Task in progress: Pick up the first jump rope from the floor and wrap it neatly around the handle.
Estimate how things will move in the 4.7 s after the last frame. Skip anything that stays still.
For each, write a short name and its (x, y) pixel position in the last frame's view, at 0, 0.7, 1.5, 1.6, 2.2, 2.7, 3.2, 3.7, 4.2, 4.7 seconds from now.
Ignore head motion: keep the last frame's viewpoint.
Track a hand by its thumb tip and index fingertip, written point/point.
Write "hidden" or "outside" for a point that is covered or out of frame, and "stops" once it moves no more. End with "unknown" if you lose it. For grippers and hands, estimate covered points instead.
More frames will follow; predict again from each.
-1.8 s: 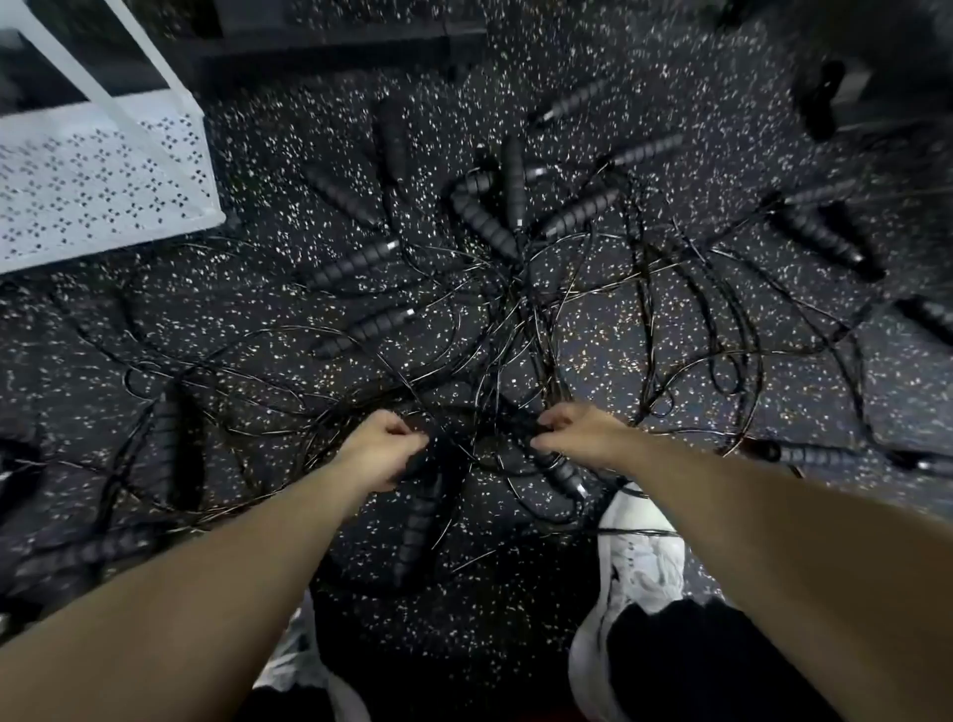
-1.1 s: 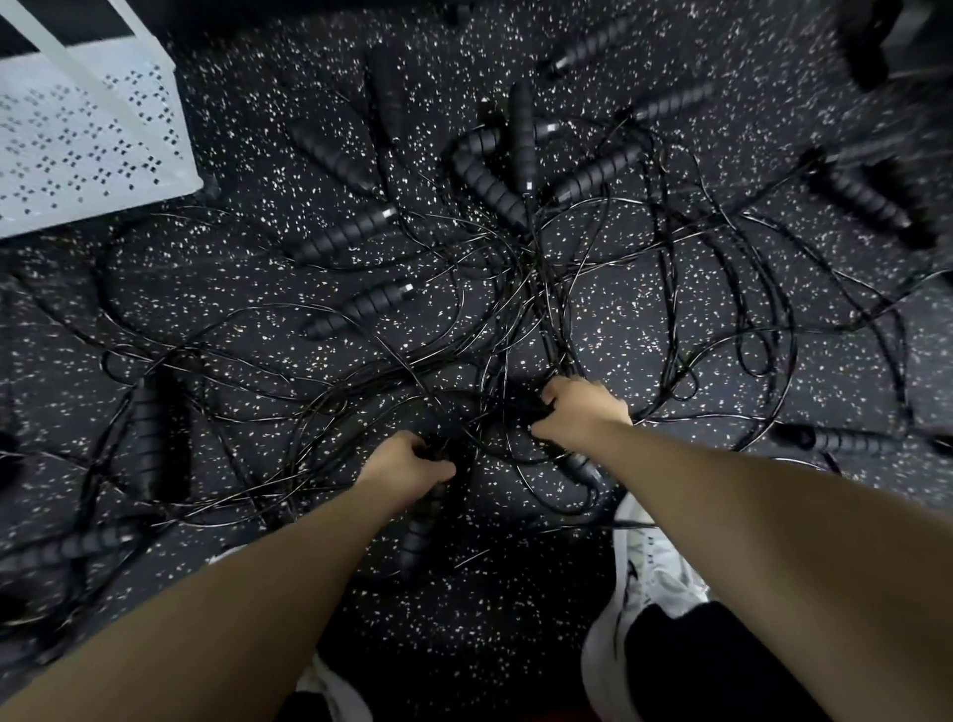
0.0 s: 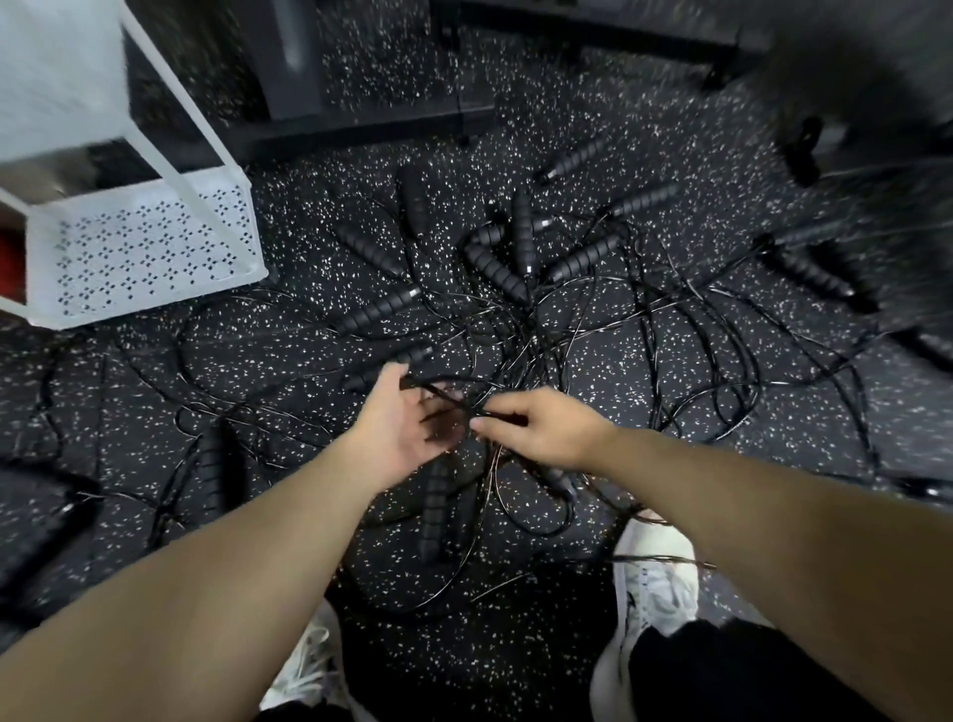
black jump rope with foam handles: (465, 409) (507, 369) (796, 543) (795, 536) (899, 697) hidden outside outside outside outside
left hand: (417, 372)/(454, 387) (392, 339)/(405, 345) (575, 386)/(575, 491) (493, 295)/(487, 463) unknown
right hand: (473, 420)/(477, 430) (576, 397)/(642, 412) unknown

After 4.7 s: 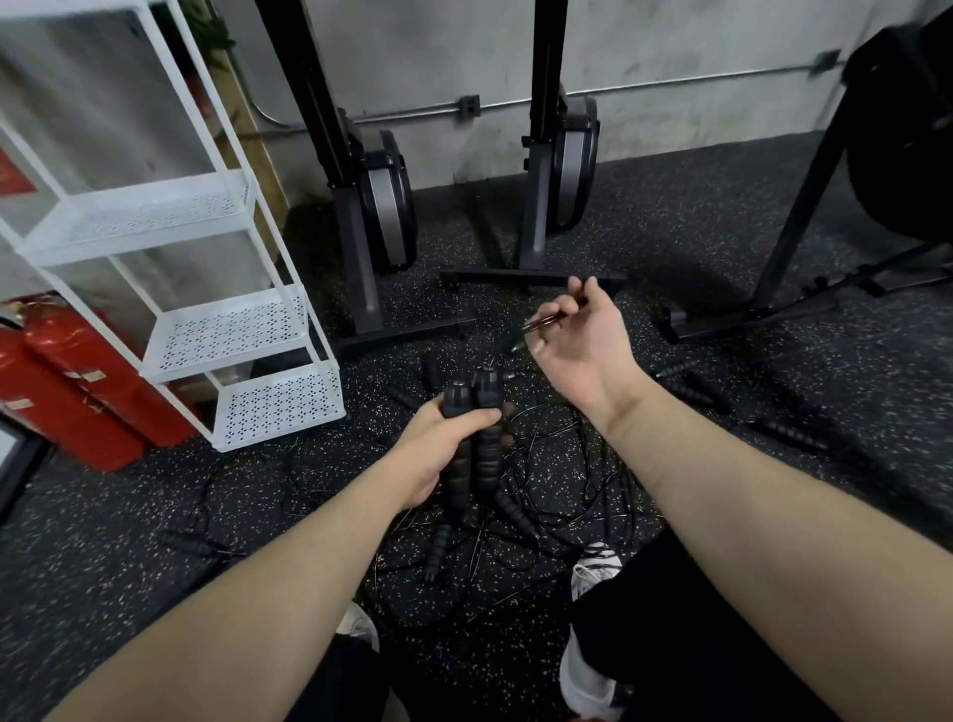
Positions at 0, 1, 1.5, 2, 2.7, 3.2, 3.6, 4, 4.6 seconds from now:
black jump rope with foam handles: (474, 439) (459, 441) (458, 425) (479, 378) (447, 341) (421, 345) (414, 353) (420, 352) (470, 361)
left hand: (497, 418)/(498, 403) (495, 426)/(460, 349) (477, 429)/(455, 338) (487, 407)/(481, 396) (464, 340)/(463, 370) (452, 331)/(456, 362) (443, 361)/(446, 372) (440, 367)/(453, 372) (465, 397)/(473, 399)
right hand: (582, 283)/(564, 285) (483, 367)/(485, 358) (449, 388)/(464, 401) (494, 331)/(497, 349) (521, 327)/(516, 332) (465, 363)/(445, 351) (443, 390)/(425, 368) (475, 377)/(482, 401) (492, 385)/(526, 395)

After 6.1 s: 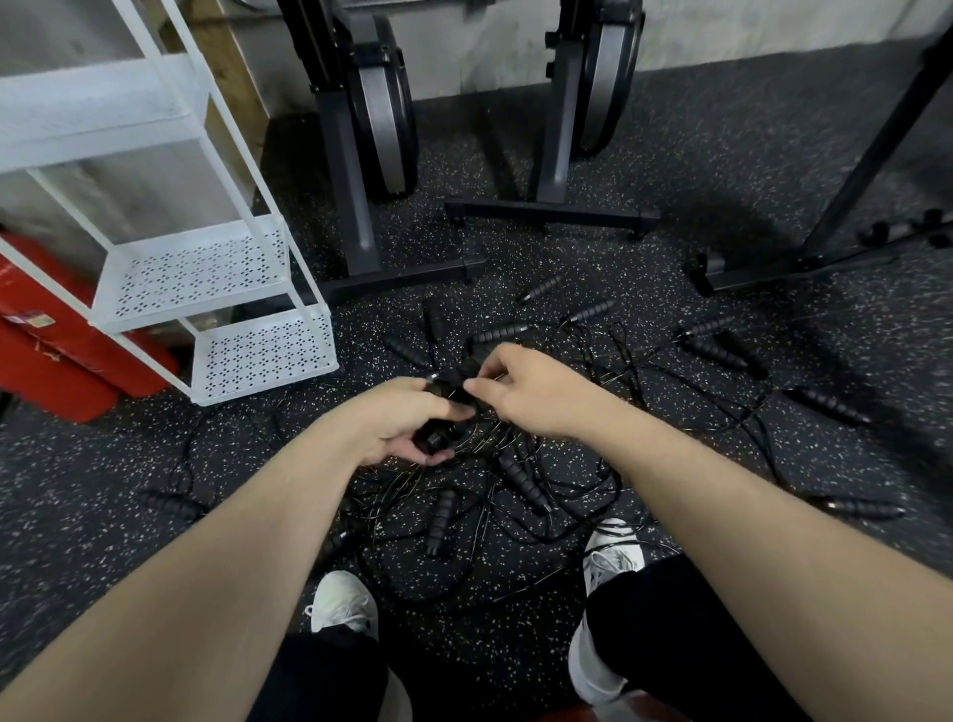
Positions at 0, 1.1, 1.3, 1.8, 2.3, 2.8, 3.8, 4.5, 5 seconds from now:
black jump rope with foam handles: (451, 405) (451, 320) (467, 356) (483, 448) (463, 426) (444, 403) (445, 344) (395, 309) (400, 318)
left hand: (474, 418)/(468, 409) (411, 344)/(413, 345) (422, 365)/(423, 353) (460, 425)/(474, 412) (456, 424)/(449, 402) (447, 405)/(456, 383) (432, 326)/(453, 353) (387, 293)/(408, 324) (391, 301)/(426, 340)
right hand: (464, 379)/(477, 385) (492, 383)/(486, 409) (490, 395)/(518, 417) (504, 409)/(514, 412) (482, 387)/(480, 402) (471, 367)/(456, 367) (474, 351)/(470, 340) (482, 355)/(499, 399) (518, 364)/(517, 389)

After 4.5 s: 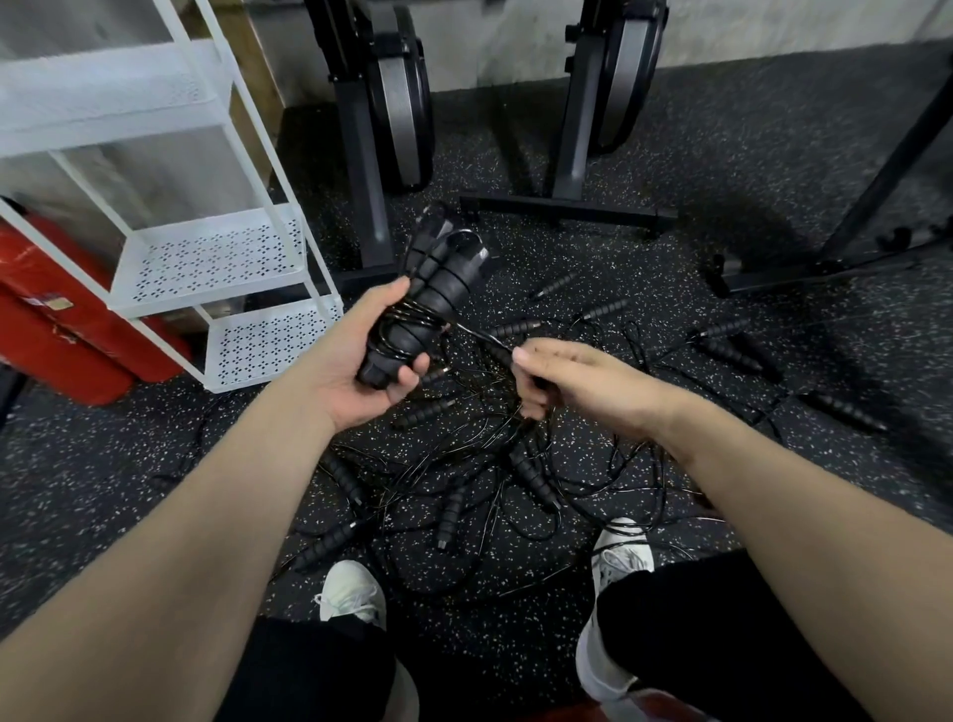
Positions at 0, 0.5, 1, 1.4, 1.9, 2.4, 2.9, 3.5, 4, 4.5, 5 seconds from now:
black jump rope with foam handles: (423, 301) (427, 310) (501, 435) (496, 461) (476, 429) (461, 390) (455, 354) (439, 339) (424, 331) (471, 404) (472, 445)
left hand: (415, 284)/(433, 316) (421, 292)/(453, 332) (514, 440)/(490, 424) (513, 470)/(522, 433) (500, 418)/(492, 401) (480, 378)/(487, 352) (459, 345)/(477, 317) (448, 293)/(465, 320) (437, 298)/(473, 311) (500, 384)/(518, 384) (509, 447)/(513, 392)
right hand: (509, 349)/(524, 394) (544, 359)/(541, 385) (516, 380)/(519, 380) (502, 392)/(513, 387) (497, 361)/(545, 395) (500, 353)/(520, 396) (497, 355)/(487, 371) (511, 342)/(529, 387) (507, 364)/(526, 400) (525, 394)/(531, 395) (512, 396)/(523, 382)

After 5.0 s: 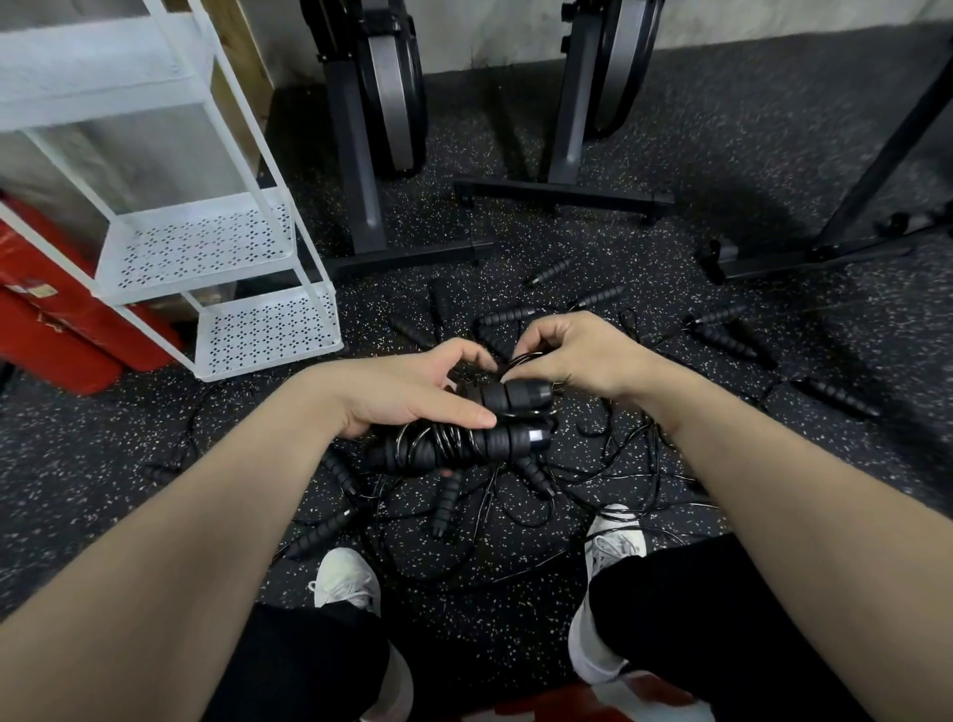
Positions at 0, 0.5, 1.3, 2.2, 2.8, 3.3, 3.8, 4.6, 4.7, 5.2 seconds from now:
black jump rope with foam handles: (462, 432) (457, 428) (445, 372) (396, 311) (455, 377) (476, 448) (457, 452) (453, 382) (452, 377) (415, 337)
left hand: (498, 433)/(503, 378) (509, 410)/(499, 375) (466, 334)/(464, 326) (395, 260)/(445, 300) (473, 325)/(480, 381) (517, 418)/(518, 399) (497, 406)/(480, 404) (456, 338)/(469, 374) (456, 325)/(474, 372) (423, 281)/(443, 326)
right hand: (503, 382)/(514, 368) (489, 372)/(493, 356) (498, 333)/(497, 372) (526, 342)/(502, 360) (509, 365)/(532, 390) (505, 389)/(528, 385) (487, 391)/(496, 389) (512, 337)/(509, 376) (510, 335)/(515, 373) (538, 327)/(534, 362)

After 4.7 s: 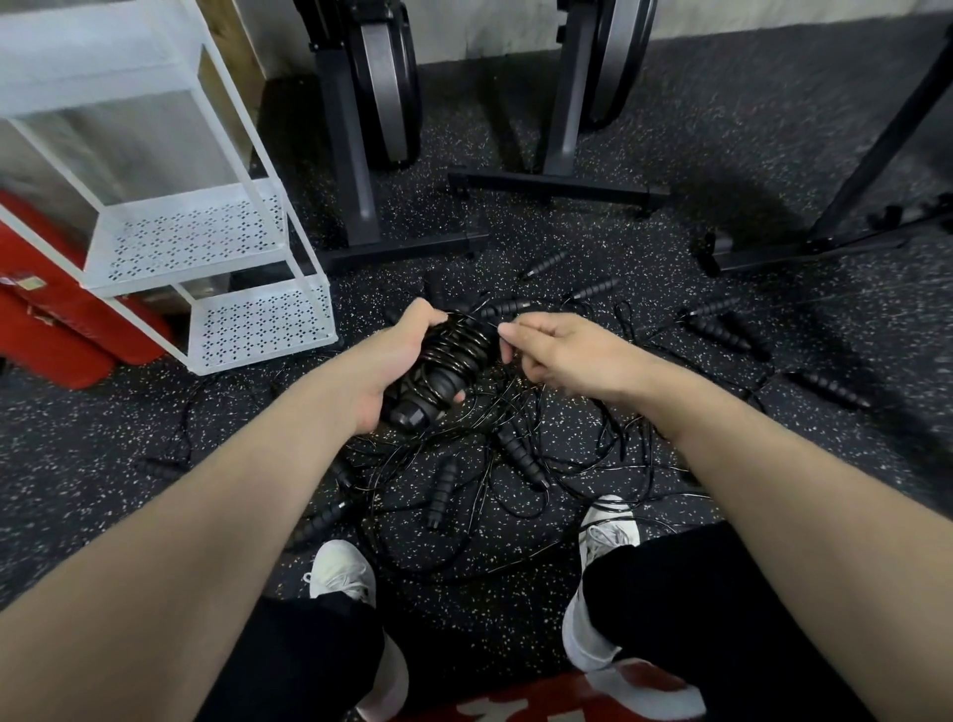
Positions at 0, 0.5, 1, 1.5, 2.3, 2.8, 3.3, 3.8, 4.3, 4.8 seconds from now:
black jump rope with foam handles: (444, 366) (406, 326) (446, 368) (464, 452) (464, 385) (468, 363) (462, 353) (478, 355) (470, 361) (457, 387)
left hand: (447, 315)/(466, 361) (414, 270)/(435, 316) (469, 309)/(494, 384) (521, 403)/(517, 396) (466, 330)/(451, 339) (472, 304)/(465, 323) (477, 302)/(448, 304) (509, 335)/(473, 319) (484, 326)/(461, 320) (485, 328)/(471, 338)
right hand: (502, 324)/(506, 362) (530, 316)/(526, 351) (501, 368)/(512, 400) (495, 384)/(513, 375) (505, 334)/(497, 334) (511, 305)/(531, 324) (523, 303)/(556, 285) (528, 306)/(535, 303) (518, 313)/(508, 285) (502, 335)/(490, 282)

